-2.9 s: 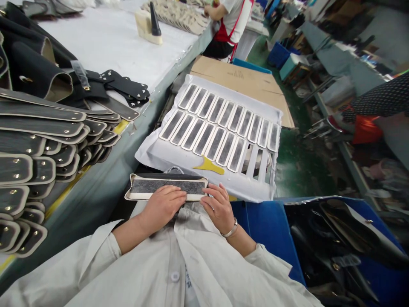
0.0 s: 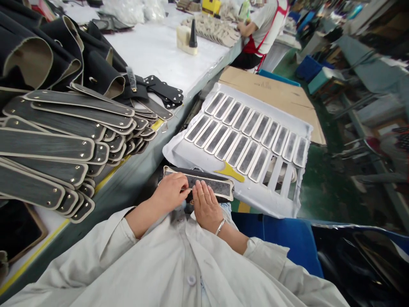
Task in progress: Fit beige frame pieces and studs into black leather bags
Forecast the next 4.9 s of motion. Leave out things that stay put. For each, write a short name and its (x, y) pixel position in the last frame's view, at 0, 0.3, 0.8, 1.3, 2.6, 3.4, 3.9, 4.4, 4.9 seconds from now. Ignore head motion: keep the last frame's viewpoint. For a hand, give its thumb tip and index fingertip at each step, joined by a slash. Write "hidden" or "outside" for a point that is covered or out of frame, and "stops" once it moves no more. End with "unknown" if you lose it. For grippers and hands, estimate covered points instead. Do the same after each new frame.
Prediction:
left hand: (186, 189)/(185, 189) (167, 187)/(166, 189) (166, 185)/(165, 189) (157, 182)/(160, 184) (177, 190)/(185, 173) (216, 201)/(220, 177) (215, 200)/(219, 178) (212, 202)/(218, 179) (214, 204)/(220, 179)
right hand: (196, 203)/(193, 189) (192, 200)/(188, 186) (181, 196)/(177, 183) (168, 192)/(163, 181) (177, 208)/(177, 186) (228, 200)/(219, 209) (223, 197)/(218, 206) (220, 201)/(217, 210) unknown

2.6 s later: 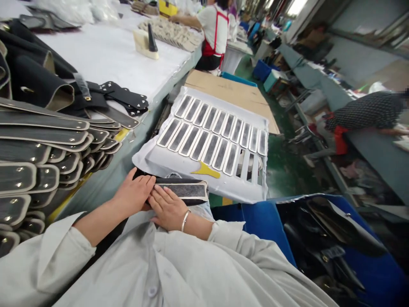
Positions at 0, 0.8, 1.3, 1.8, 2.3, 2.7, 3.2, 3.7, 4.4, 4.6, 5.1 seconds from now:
yellow forked plastic tool: (205, 170) (205, 170) (205, 170) (205, 170) (205, 170) (205, 170) (205, 170) (209, 177) (219, 192) (212, 190) (212, 191)
left hand: (149, 199)/(156, 180) (191, 202)/(192, 178) (190, 201)/(191, 179) (187, 203)/(191, 180) (189, 205)/(192, 179) (200, 205)/(198, 180) (199, 200)/(197, 181) (198, 200)/(197, 180) (183, 197)/(186, 176) (194, 165)/(194, 169) (207, 161)/(208, 176)
right hand: (150, 218)/(148, 196) (200, 199)/(195, 209) (196, 197)/(192, 206) (194, 201)/(191, 210) unknown

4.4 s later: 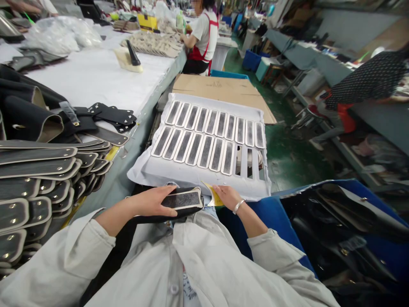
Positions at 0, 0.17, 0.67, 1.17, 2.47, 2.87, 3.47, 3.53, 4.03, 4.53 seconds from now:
black leather bag with beige-edged base: (163, 206) (162, 204) (165, 205) (166, 206) (167, 214) (169, 212) (164, 205) (164, 206) (162, 206) (160, 207)
yellow forked plastic tool: (216, 195) (208, 195) (207, 193) (206, 195) (214, 212) (216, 204) (214, 211) (214, 215) (215, 216) (211, 213)
left hand: (174, 209)/(177, 186) (181, 174)/(185, 176) (196, 168)/(202, 181) (199, 180)/(202, 189) (202, 197)/(202, 199) (201, 193)/(195, 201) (194, 217)/(197, 185) (195, 216)/(197, 184) (194, 210)/(198, 182) (190, 210)/(200, 185)
right hand: (213, 185)/(216, 197) (206, 183)/(210, 194) (202, 181)/(207, 189) (201, 182)/(206, 191) (205, 195)/(213, 207) (210, 190)/(216, 198) (208, 197)/(214, 207) (209, 205)/(214, 214) (210, 215)/(211, 214) (205, 212)/(204, 212)

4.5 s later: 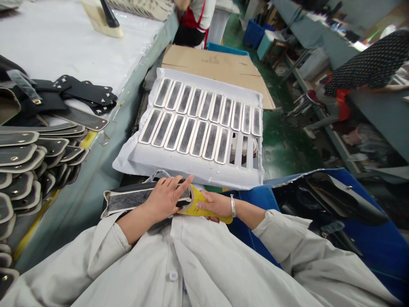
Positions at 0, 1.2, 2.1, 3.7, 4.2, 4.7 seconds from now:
yellow forked plastic tool: (202, 206) (200, 200) (206, 170) (194, 157) (213, 179) (197, 178)
left hand: (181, 202)/(191, 176) (188, 205)/(187, 175) (184, 200)/(184, 179) (187, 206)/(183, 184) (182, 206)/(181, 180) (185, 208)/(182, 181)
right hand: (195, 205)/(195, 204) (195, 197)/(194, 198) (198, 166)/(196, 170) (185, 157)/(184, 160) (203, 176)/(200, 178) (184, 175)/(183, 182)

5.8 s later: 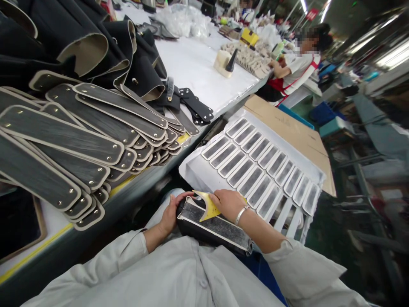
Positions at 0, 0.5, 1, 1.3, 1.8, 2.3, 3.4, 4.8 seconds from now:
yellow forked plastic tool: (212, 206) (202, 198) (200, 197) (199, 195) (197, 194) (197, 197) (200, 199) (236, 221)
left hand: (172, 193)/(192, 194) (181, 188)/(186, 195) (185, 191)/(185, 202) (186, 194)/(188, 199) (169, 188)/(187, 192) (179, 190)/(188, 194) (180, 195)/(185, 196) (188, 197)/(193, 193)
right hand: (210, 194)/(216, 201) (201, 186)/(206, 197) (195, 186)/(200, 190) (188, 186)/(196, 188) (185, 186)/(193, 188) (185, 189)/(192, 189) (188, 192)/(194, 193) (229, 222)/(236, 222)

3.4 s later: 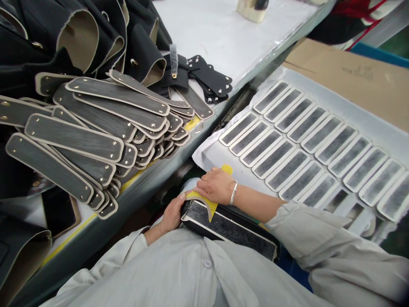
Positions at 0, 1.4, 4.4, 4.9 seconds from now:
black leather bag with beige-edged base: (229, 229) (221, 225) hidden (229, 214)
yellow forked plastic tool: (208, 198) (251, 236) (178, 216) (179, 214)
left hand: (185, 193)/(194, 192) (192, 197)/(201, 191) unknown
right hand: (193, 190)/(203, 189) (239, 237)/(253, 235) (182, 199)/(171, 211) (181, 199)/(171, 210)

